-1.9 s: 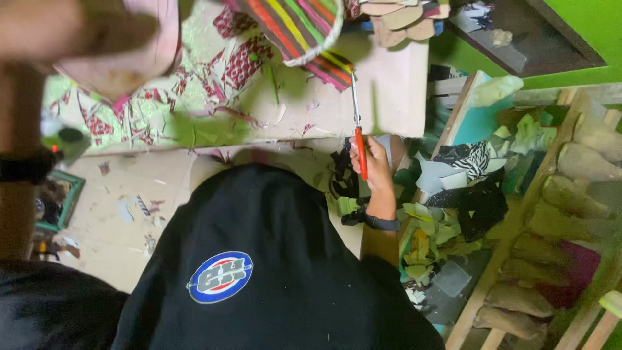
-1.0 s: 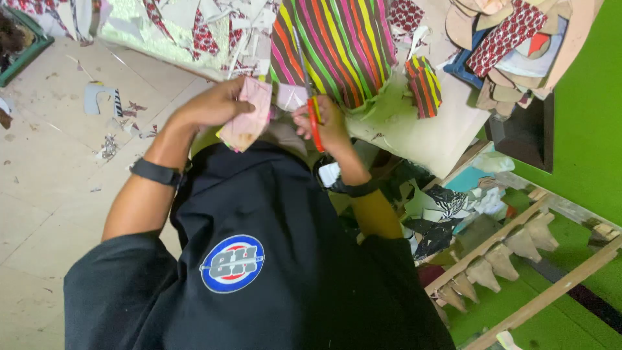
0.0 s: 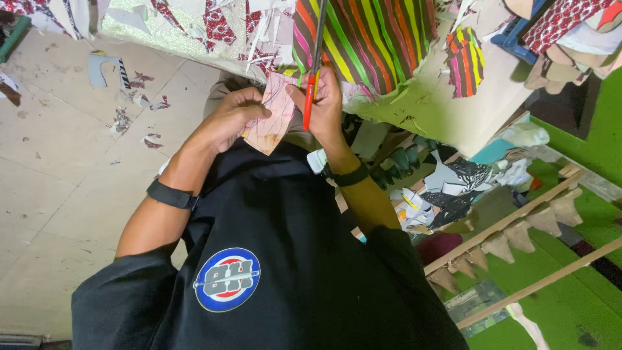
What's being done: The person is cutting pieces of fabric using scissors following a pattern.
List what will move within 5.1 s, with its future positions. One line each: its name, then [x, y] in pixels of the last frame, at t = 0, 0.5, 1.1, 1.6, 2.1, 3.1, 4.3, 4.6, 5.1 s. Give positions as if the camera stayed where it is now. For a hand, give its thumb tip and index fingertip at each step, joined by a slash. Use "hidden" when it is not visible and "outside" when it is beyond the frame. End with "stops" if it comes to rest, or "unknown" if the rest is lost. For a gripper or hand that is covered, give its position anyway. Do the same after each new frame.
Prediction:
orange and yellow scissors: [313, 76] [310, 72] [300, 75] [302, 79] [356, 119] [328, 98] stops
pink pattern template: [272, 115] [275, 109] [267, 111] [257, 117] [260, 116] stops
left hand: [269, 113]/[266, 109] [283, 97]/[290, 93] [280, 107]/[286, 86] [267, 108]/[272, 86] [266, 114]/[275, 73] [270, 111]/[276, 95] [272, 114]/[279, 90] stops
right hand: [288, 88]/[307, 81] [290, 83]/[308, 76] [282, 88]/[298, 81] [289, 97]/[299, 86] [364, 140]/[352, 128] [341, 117]/[332, 115] [345, 115]/[333, 117] [348, 116]/[335, 117] [339, 109]/[337, 117]

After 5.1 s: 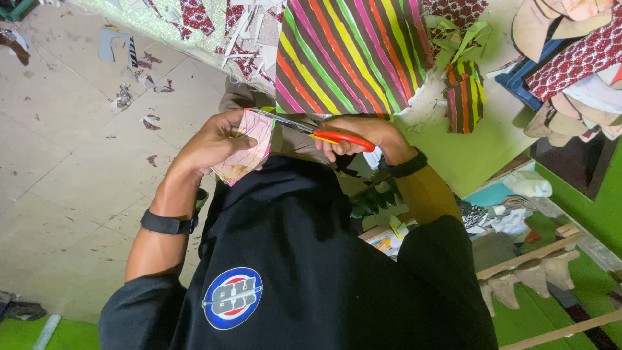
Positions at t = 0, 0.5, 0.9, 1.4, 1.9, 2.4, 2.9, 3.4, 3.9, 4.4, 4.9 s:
orange and yellow scissors: [315, 132] [317, 132] [316, 132] [315, 133] [314, 132] [314, 131] [310, 131] [307, 130] [305, 131] stops
left hand: [255, 143]/[265, 117] [258, 143]/[268, 121] [258, 143]/[269, 121] [258, 144]/[268, 129] [259, 146]/[270, 130] [262, 146]/[271, 131] stops
right hand: [325, 142]/[323, 147] [341, 157]/[323, 151] [337, 154]/[321, 151] [328, 153]/[319, 150] [332, 160]/[321, 147] [325, 150]/[321, 146] [322, 146]/[318, 145] [317, 138]/[316, 145] [315, 140]/[314, 146] [317, 150]/[311, 144] [321, 152]/[307, 143]

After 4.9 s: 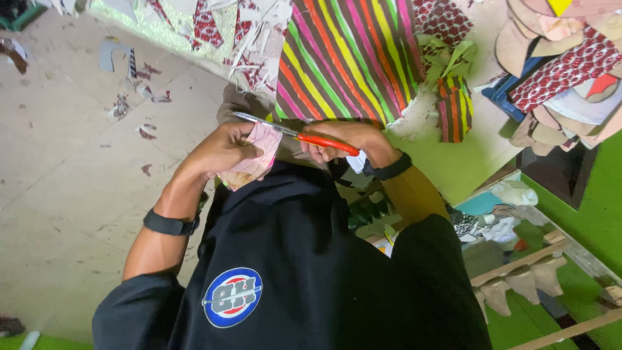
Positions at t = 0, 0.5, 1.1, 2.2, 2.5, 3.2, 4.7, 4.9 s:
orange and yellow scissors: [300, 136] [300, 135] [303, 130] [312, 148] [338, 139] [355, 159] [339, 223] [344, 223]
pink pattern template: [253, 156] [254, 155] [256, 152] [262, 161] [263, 163] [297, 163] [353, 203] [360, 197]
small striped fabric piece: hidden hidden hidden hidden hidden [307, 119] [372, 172] [381, 166]
left hand: [262, 153]/[273, 140] [262, 152]/[275, 138] [265, 151]/[277, 136] [270, 161]/[287, 146] [271, 162]/[284, 147] [299, 167]/[313, 138] [357, 202]/[360, 187] [364, 197]/[366, 181]
right hand: [319, 156]/[306, 149] [319, 162]/[304, 148] [307, 138]/[306, 147] [329, 173]/[311, 164] [329, 161]/[331, 143] [337, 173]/[346, 159] [316, 242]/[334, 220] [322, 240]/[341, 220]

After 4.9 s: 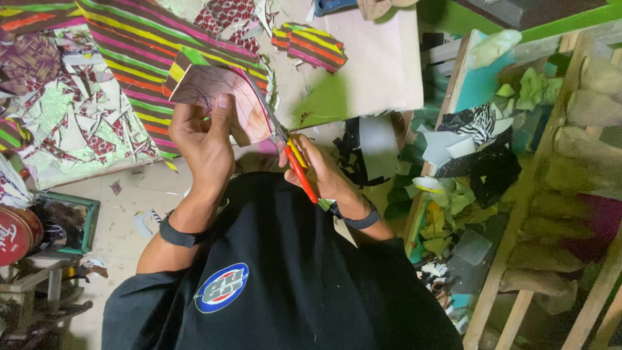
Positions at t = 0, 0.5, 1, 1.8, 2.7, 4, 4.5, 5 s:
orange and yellow scissors: [287, 146] [288, 133] [290, 128] [286, 127] [247, 130] [286, 148] [283, 144] [282, 142]
pink pattern template: [228, 100] [231, 86] [223, 81] [221, 85] [150, 100] [232, 98] [230, 100] [226, 103]
small striped fabric piece: [194, 62] [189, 52] [178, 51] [174, 55] [84, 76] [190, 53] [186, 57] [181, 58]
left hand: [225, 96]/[214, 84] [226, 85]/[218, 98] [223, 80]/[217, 89] [218, 84]/[212, 103] [143, 100]/[141, 92] [226, 93]/[221, 74] [223, 94]/[218, 75] [222, 98]/[216, 80]
right hand: [284, 173]/[282, 145] [290, 157]/[282, 142] [295, 152]/[283, 133] [296, 152]/[278, 139] [265, 157]/[240, 138] [305, 184]/[274, 159] [293, 178]/[275, 159] [301, 182]/[275, 155]

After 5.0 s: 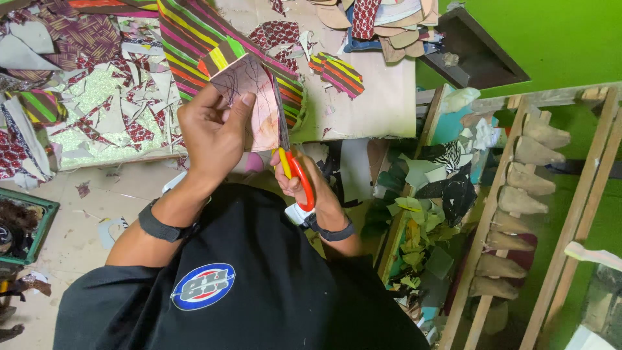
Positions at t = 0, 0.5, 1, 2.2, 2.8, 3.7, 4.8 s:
orange and yellow scissors: [286, 151] [285, 153] [280, 148] [261, 129] [269, 133] [279, 137] [288, 140]
pink pattern template: [251, 100] [249, 105] [241, 102] [207, 92] [217, 99] [233, 107] [241, 112]
small striped fabric piece: [225, 55] [222, 60] [212, 58] [173, 40] [191, 48] [216, 58] [231, 68]
left hand: [249, 96]/[248, 80] [244, 98]/[243, 87] [237, 96]/[235, 86] [205, 85]/[194, 57] [218, 92]/[210, 66] [233, 100]/[231, 78] [244, 108]/[228, 108]
right hand: [299, 185]/[273, 165] [301, 190]/[272, 165] [296, 184]/[266, 160] [278, 174]/[252, 137] [285, 182]/[261, 143] [294, 187]/[268, 145] [300, 178]/[289, 164]

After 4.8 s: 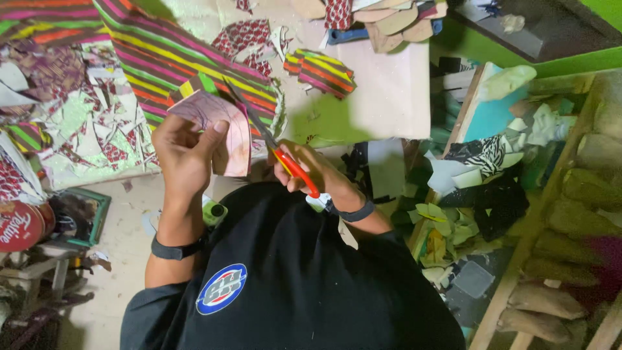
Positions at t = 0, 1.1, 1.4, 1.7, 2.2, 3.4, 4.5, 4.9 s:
orange and yellow scissors: [274, 148] [273, 146] [275, 146] [279, 144] [285, 143] [266, 120] [217, 127] [217, 127]
pink pattern template: [220, 128] [219, 127] [219, 129] [219, 128] [221, 127] [145, 156] [191, 135] [204, 118]
small striped fabric piece: [198, 87] [194, 84] [192, 87] [192, 86] [195, 84] [101, 131] [222, 119] [255, 107]
left hand: [221, 124]/[205, 128] [220, 126]/[212, 118] [219, 127]/[213, 116] [220, 127]/[214, 112] [222, 125]/[217, 114] [145, 157]/[138, 155] [192, 133]/[193, 124] [206, 113]/[199, 109]
right hand: [289, 188]/[283, 170] [286, 202]/[267, 157] [286, 200]/[265, 157] [276, 196]/[264, 160] [294, 202]/[273, 167] [241, 137]/[241, 119] [222, 180]/[222, 159] [282, 139]/[282, 147]

